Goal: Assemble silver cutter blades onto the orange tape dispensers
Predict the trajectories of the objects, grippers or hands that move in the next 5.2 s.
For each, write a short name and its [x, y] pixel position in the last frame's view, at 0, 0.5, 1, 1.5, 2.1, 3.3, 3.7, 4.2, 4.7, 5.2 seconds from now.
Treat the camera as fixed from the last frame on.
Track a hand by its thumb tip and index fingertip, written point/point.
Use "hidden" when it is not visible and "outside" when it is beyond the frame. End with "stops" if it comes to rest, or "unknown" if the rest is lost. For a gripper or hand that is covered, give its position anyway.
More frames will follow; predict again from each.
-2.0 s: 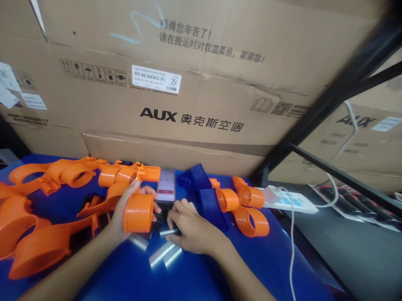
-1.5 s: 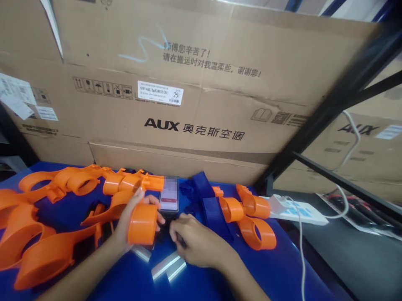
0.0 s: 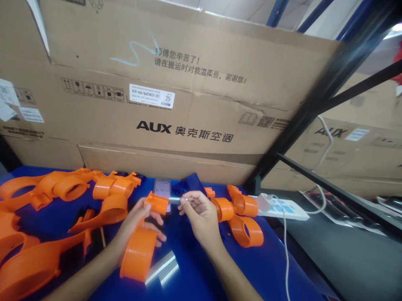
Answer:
orange tape dispenser: [142, 240] [144, 242] [143, 242] [146, 241] [150, 242] [151, 241] [140, 241] [134, 235] [143, 242] [152, 249]
silver cutter blade: [175, 201] [170, 208] [171, 202] [175, 197] [177, 197] [167, 196] [156, 194] hidden hidden hidden
black plastic clip: hidden hidden hidden hidden hidden hidden hidden [165, 228] [175, 200] [161, 207]
left hand: [154, 199]/[155, 210] [151, 202]/[161, 202] [149, 201]/[160, 196] [152, 201]/[157, 201] [153, 201]/[160, 202] [155, 203]/[160, 201] [151, 198]/[156, 207] [147, 194]/[148, 215] unknown
right hand: [182, 197]/[184, 196] [172, 210]/[170, 210] [170, 206]/[169, 203] [181, 197]/[182, 197] [181, 196]/[183, 199] [177, 203]/[172, 199] [175, 205]/[168, 202] [164, 233]/[164, 227] [181, 209]/[178, 207] [170, 213]/[166, 205]

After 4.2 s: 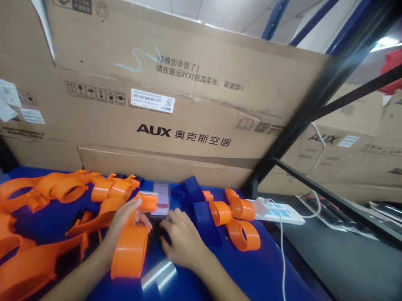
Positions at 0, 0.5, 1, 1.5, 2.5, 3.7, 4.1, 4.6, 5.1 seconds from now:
orange tape dispenser: [133, 238] [141, 246] [150, 253] [129, 236] [133, 246] [137, 251] [144, 251] [146, 254] [147, 254]
black plastic clip: [163, 232] [173, 204] [160, 211] [138, 194] [143, 200] [148, 204] [151, 205] [150, 209] [148, 208]
small blue plastic side cap: hidden hidden hidden hidden hidden [185, 212] [172, 204] [162, 213] [159, 212]
silver cutter blade: [155, 272] [155, 272] [155, 272] [155, 272] [158, 255] [163, 249] [163, 249] hidden hidden
right hand: [162, 237]/[162, 231] [179, 212]/[177, 210] [169, 217]/[164, 209] [161, 235]/[160, 234] [164, 250]/[163, 239] [183, 211]/[181, 212] [173, 209]/[175, 200] [167, 217]/[167, 221] [165, 220]/[159, 211]

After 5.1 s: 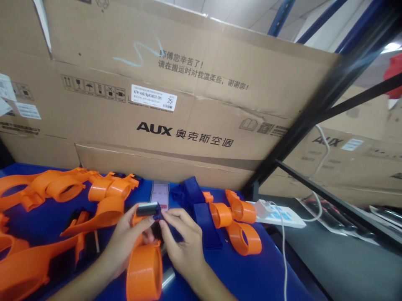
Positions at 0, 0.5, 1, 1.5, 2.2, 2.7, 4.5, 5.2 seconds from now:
orange tape dispenser: [144, 258] [144, 258] [144, 258] [142, 265] [152, 256] [153, 257] [160, 257] [165, 248]
black plastic clip: [147, 209] [147, 211] [147, 211] [152, 221] [159, 225] [159, 224] hidden hidden
small blue plastic side cap: [158, 213] [158, 212] [159, 214] [163, 229] [160, 239] [158, 237] [143, 223] [150, 217]
large blue plastic cover: hidden hidden hidden hidden hidden hidden [176, 229] [170, 213]
left hand: [157, 215]/[154, 210] [155, 214]/[152, 214] [156, 216]/[154, 211] [163, 236]/[154, 201] [169, 245]/[174, 213] [169, 239]/[174, 218] [150, 223]/[163, 211] [154, 218]/[158, 205]
right hand: [164, 222]/[159, 213] [166, 224]/[159, 213] [167, 227]/[159, 214] [170, 223]/[168, 206] [165, 242]/[167, 211] [164, 232]/[174, 223] [177, 207]/[168, 204] [170, 221]/[170, 201]

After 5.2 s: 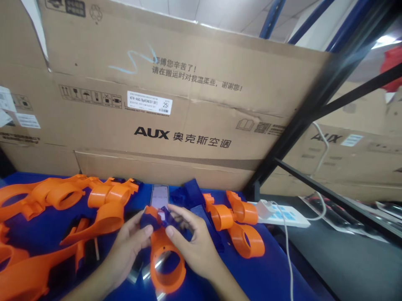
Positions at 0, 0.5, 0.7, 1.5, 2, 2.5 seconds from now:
orange tape dispenser: [165, 253] [166, 251] [166, 251] [156, 229] [155, 228] [157, 225]
large blue plastic cover: [168, 217] [168, 223] [168, 223] [165, 240] [163, 239] [174, 228]
left hand: [153, 223]/[157, 210] [153, 225]/[155, 210] [153, 228]/[153, 210] [157, 235]/[149, 219] [155, 235]/[149, 222] [149, 244]/[152, 205]
right hand: [169, 226]/[168, 205] [164, 229]/[162, 209] [164, 230]/[162, 210] [157, 263]/[160, 220] [156, 263]/[159, 221] [165, 245]/[173, 204]

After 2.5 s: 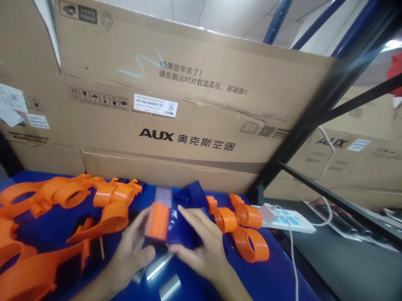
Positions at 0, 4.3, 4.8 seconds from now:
right hand: [171, 246]/[179, 205] [218, 211]/[198, 219] [214, 211]/[192, 217]

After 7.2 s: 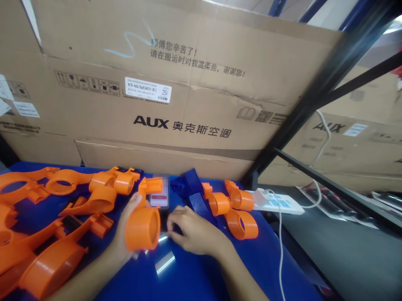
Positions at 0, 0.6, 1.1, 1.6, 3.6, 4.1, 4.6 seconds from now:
orange tape dispenser: [146, 225] [150, 233] [150, 241] [148, 241] hidden hidden hidden
silver cutter blade: [164, 238] [181, 192] [179, 196] [177, 198] hidden hidden hidden
black plastic clip: hidden hidden hidden hidden [169, 212] [174, 206] [169, 224]
right hand: [172, 233]/[171, 233] [186, 190]/[184, 191] [181, 193]/[179, 192] [179, 195]/[177, 194] [170, 215]/[166, 212] [177, 211]/[175, 208] [174, 226]/[171, 227]

